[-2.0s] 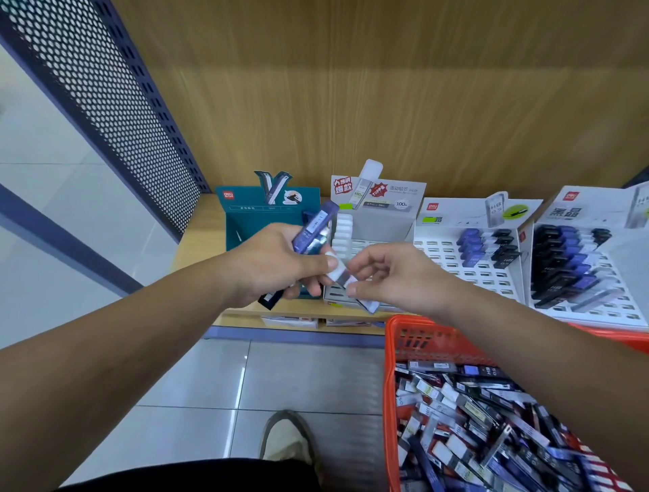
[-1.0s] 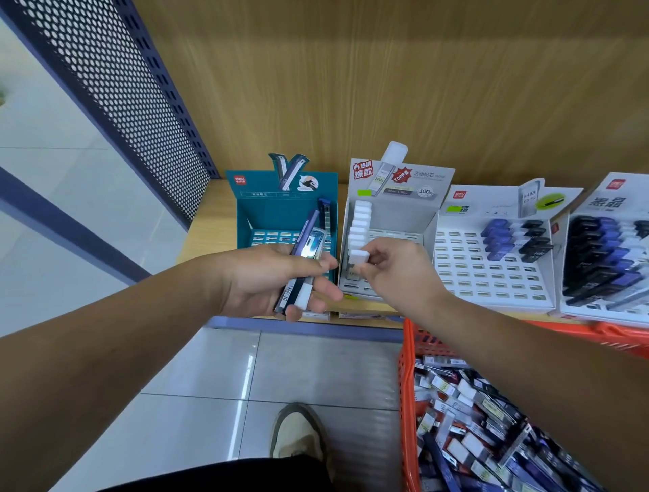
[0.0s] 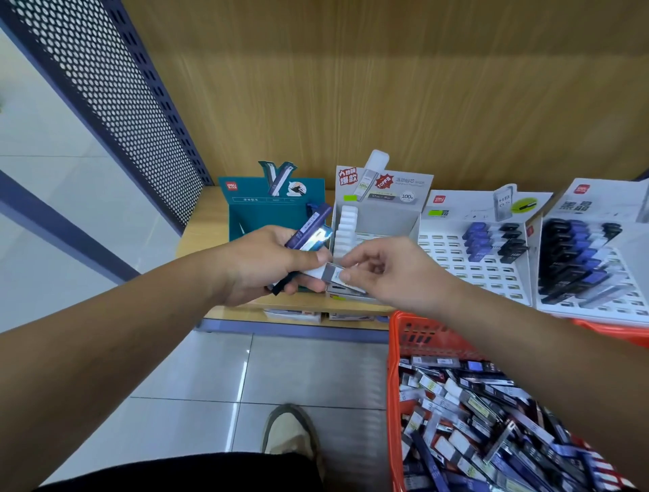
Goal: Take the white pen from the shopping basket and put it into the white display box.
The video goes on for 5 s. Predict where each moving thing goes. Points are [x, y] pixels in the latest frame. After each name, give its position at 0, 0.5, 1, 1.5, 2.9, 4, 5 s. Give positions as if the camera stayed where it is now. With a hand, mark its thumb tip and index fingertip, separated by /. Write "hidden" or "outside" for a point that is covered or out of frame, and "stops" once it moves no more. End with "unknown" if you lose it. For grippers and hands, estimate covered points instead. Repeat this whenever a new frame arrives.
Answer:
white-capped clear lead case: [336, 276] [351, 267] [341, 272] hidden [337, 265] stops
purple lead case: [308, 228] [299, 246] [297, 259] [311, 258] [359, 250] [361, 251] [395, 240]
dark lead case with teal cap: [301, 259] [303, 252] [305, 266] hidden [307, 230] [299, 229] [302, 224]
left hand: [330, 257]/[328, 262] [311, 271]/[296, 274] [309, 283]/[293, 287] [320, 278]/[309, 282] [304, 235]/[306, 238] [298, 232]/[296, 229] [362, 247]/[360, 238]
right hand: [343, 272]/[339, 265] [345, 281]/[360, 283] [338, 285]/[348, 287] [308, 264]/[316, 223] [354, 247]/[357, 230] [356, 248]/[359, 232] [409, 228]/[411, 219]

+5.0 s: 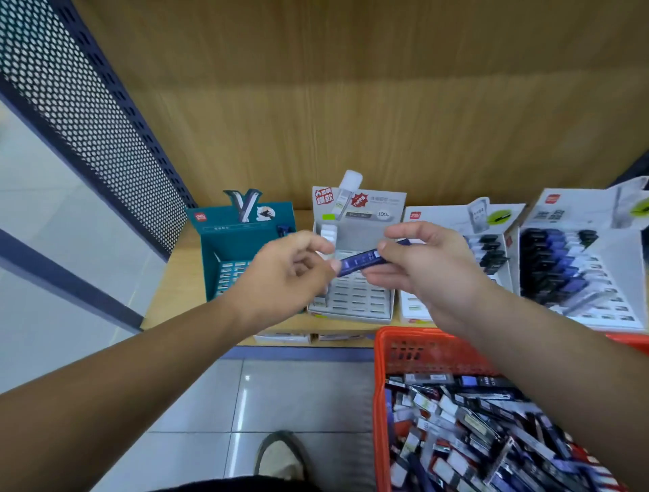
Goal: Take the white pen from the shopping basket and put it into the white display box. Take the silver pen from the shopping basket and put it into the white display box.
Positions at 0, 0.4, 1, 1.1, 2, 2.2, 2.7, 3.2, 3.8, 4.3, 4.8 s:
purple lead case: [371, 259] [501, 270] outside [646, 255] [593, 296] [573, 304] [567, 300] stops
left hand: [337, 268]/[334, 259] [496, 261]/[502, 267] [564, 300]/[566, 297] [563, 298]/[567, 300] [538, 303]/[549, 311] [527, 304]/[534, 310] [531, 311]/[535, 313] [510, 382]/[519, 386] [470, 456]/[464, 435] outside/[482, 418] [465, 491]/[469, 419]
right hand: [383, 247]/[385, 237] [524, 258]/[532, 292] outside outside [621, 296]/[628, 289] [599, 304]/[599, 298] [594, 300]/[581, 285] [584, 376]/[585, 356] outside/[558, 449] outside/[547, 433] [515, 482]/[542, 422]

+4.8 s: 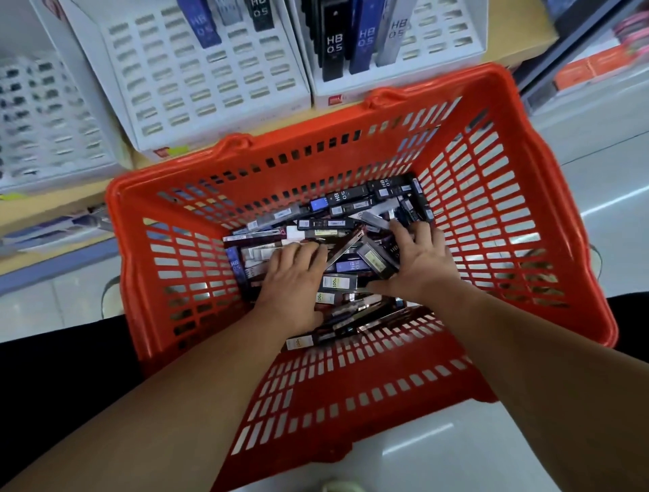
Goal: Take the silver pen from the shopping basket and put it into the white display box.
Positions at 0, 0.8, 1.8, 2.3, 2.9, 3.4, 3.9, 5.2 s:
bunch of assorted lead cases: hidden [385, 237] [394, 240] [341, 280] [495, 227] hidden outside outside
translucent silver lead case: hidden hidden hidden hidden [361, 221] hidden outside hidden
white-capped clear lead case: hidden hidden [284, 241] [278, 266] [251, 274] hidden outside outside
dark red lead case: hidden hidden [291, 216] [284, 199] [287, 137] hidden outside outside
left hand: [324, 310]/[322, 244] [321, 271]/[313, 260] [312, 247]/[300, 250] [308, 235]/[308, 240] [334, 226]/[324, 228] unknown
right hand: [366, 285]/[394, 218] [372, 251]/[389, 224] [355, 247]/[381, 243] [305, 320]/[313, 289] [367, 181]/[431, 258] unknown

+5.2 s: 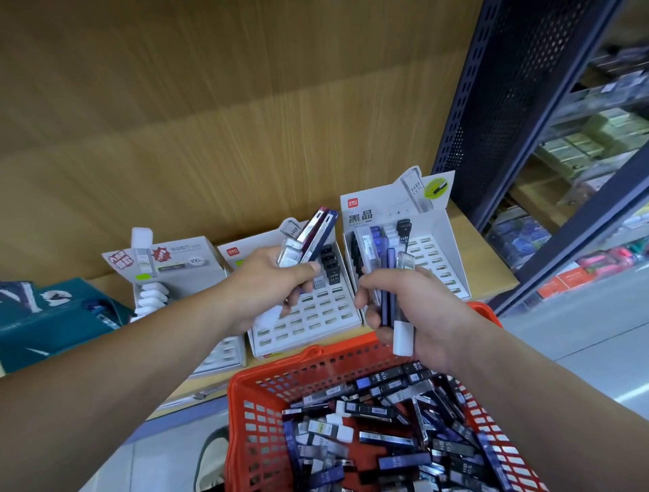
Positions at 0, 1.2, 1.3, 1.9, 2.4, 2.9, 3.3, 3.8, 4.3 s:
bunch of assorted lead cases: [390, 294] [392, 284] [393, 288] [382, 296] [381, 301] [373, 310] [374, 309] [375, 306] [391, 300]
translucent silver lead case: hidden [314, 304] [312, 297] [333, 278] [338, 292] [316, 279] [314, 279] [316, 282] hidden
white-capped clear lead case: [278, 284] [288, 295] [287, 292] [282, 289] [312, 286] [292, 252] [299, 257] [313, 275] [286, 286]
white-capped clear lead case: hidden [275, 315] [273, 315] hidden hidden hidden hidden hidden [281, 237]
left hand: [317, 266]/[312, 272] [329, 272]/[338, 288] [325, 268]/[334, 282] [320, 262]/[317, 271] [335, 304]/[330, 300] [312, 258]/[307, 261] [316, 266]/[309, 267] [321, 284]/[315, 287] [300, 225]/[330, 267]
right hand: [358, 281]/[359, 277] [369, 255]/[362, 276] [368, 261]/[359, 279] [343, 277]/[341, 286] [346, 293]/[345, 299] [341, 291]/[339, 297] [345, 282]/[344, 290] [345, 278]/[343, 285] [353, 269]/[348, 281]

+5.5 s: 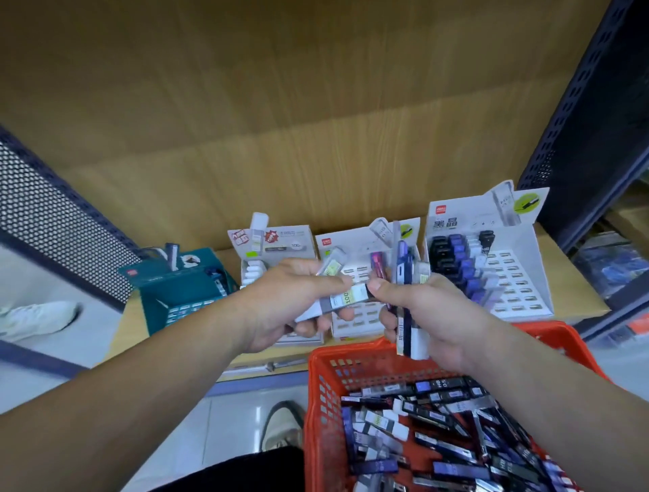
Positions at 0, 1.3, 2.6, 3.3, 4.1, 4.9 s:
bunch of assorted lead cases: [408, 300] [328, 308] [329, 289] [331, 302] stops
white-capped clear lead case: [333, 302] [262, 256] hidden [268, 268] stops
white-capped clear lead case: [329, 268] hidden [271, 278] [261, 272] [266, 276] [270, 277]
dark red lead case: [379, 270] [307, 290] [312, 274] [314, 286] [315, 289] [303, 296]
translucent silver lead case: [396, 246] [316, 262] [326, 241] [327, 260] [326, 258] [312, 266]
left hand: [351, 280]/[352, 287] [264, 260]/[268, 256] [276, 278]/[275, 277] [256, 267]/[254, 270] [256, 267]/[268, 266] [263, 269]/[265, 275]
right hand: [366, 285]/[367, 293] [295, 295]/[303, 303] [298, 275]/[304, 279] [305, 286]/[314, 294] [303, 290]/[306, 296] [293, 289]/[294, 293]

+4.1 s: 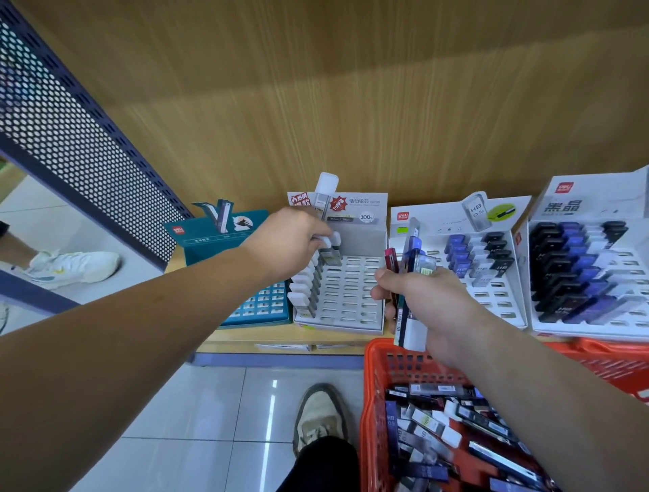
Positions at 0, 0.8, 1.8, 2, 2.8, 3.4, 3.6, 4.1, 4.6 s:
bunch of assorted lead cases: [412, 294] [413, 294] [480, 312] [461, 303] [323, 302] [292, 255] [293, 247] [302, 251] [303, 252]
dark red lead case: [392, 272] [382, 279] [421, 289] [405, 283] [187, 268] [225, 257] [245, 252] [249, 255] [252, 254]
translucent silver lead case: [412, 236] [397, 243] [448, 242] [433, 227] [288, 246] [272, 236] [270, 230] [275, 229] [276, 230]
left hand: [317, 238]/[330, 238] [325, 241]/[325, 248] [388, 236]/[389, 243] [375, 245]/[372, 234] [182, 254]/[179, 244] [217, 251]/[213, 239] [237, 248]/[235, 241] [241, 251]/[242, 243] [246, 244]/[247, 232]
right hand: [378, 271]/[381, 280] [371, 269]/[369, 275] [424, 292]/[428, 291] [407, 282]/[398, 291] [281, 288]/[295, 294] [269, 263]/[279, 266] [272, 255]/[280, 256] [274, 257]/[286, 257] [275, 259]/[287, 259]

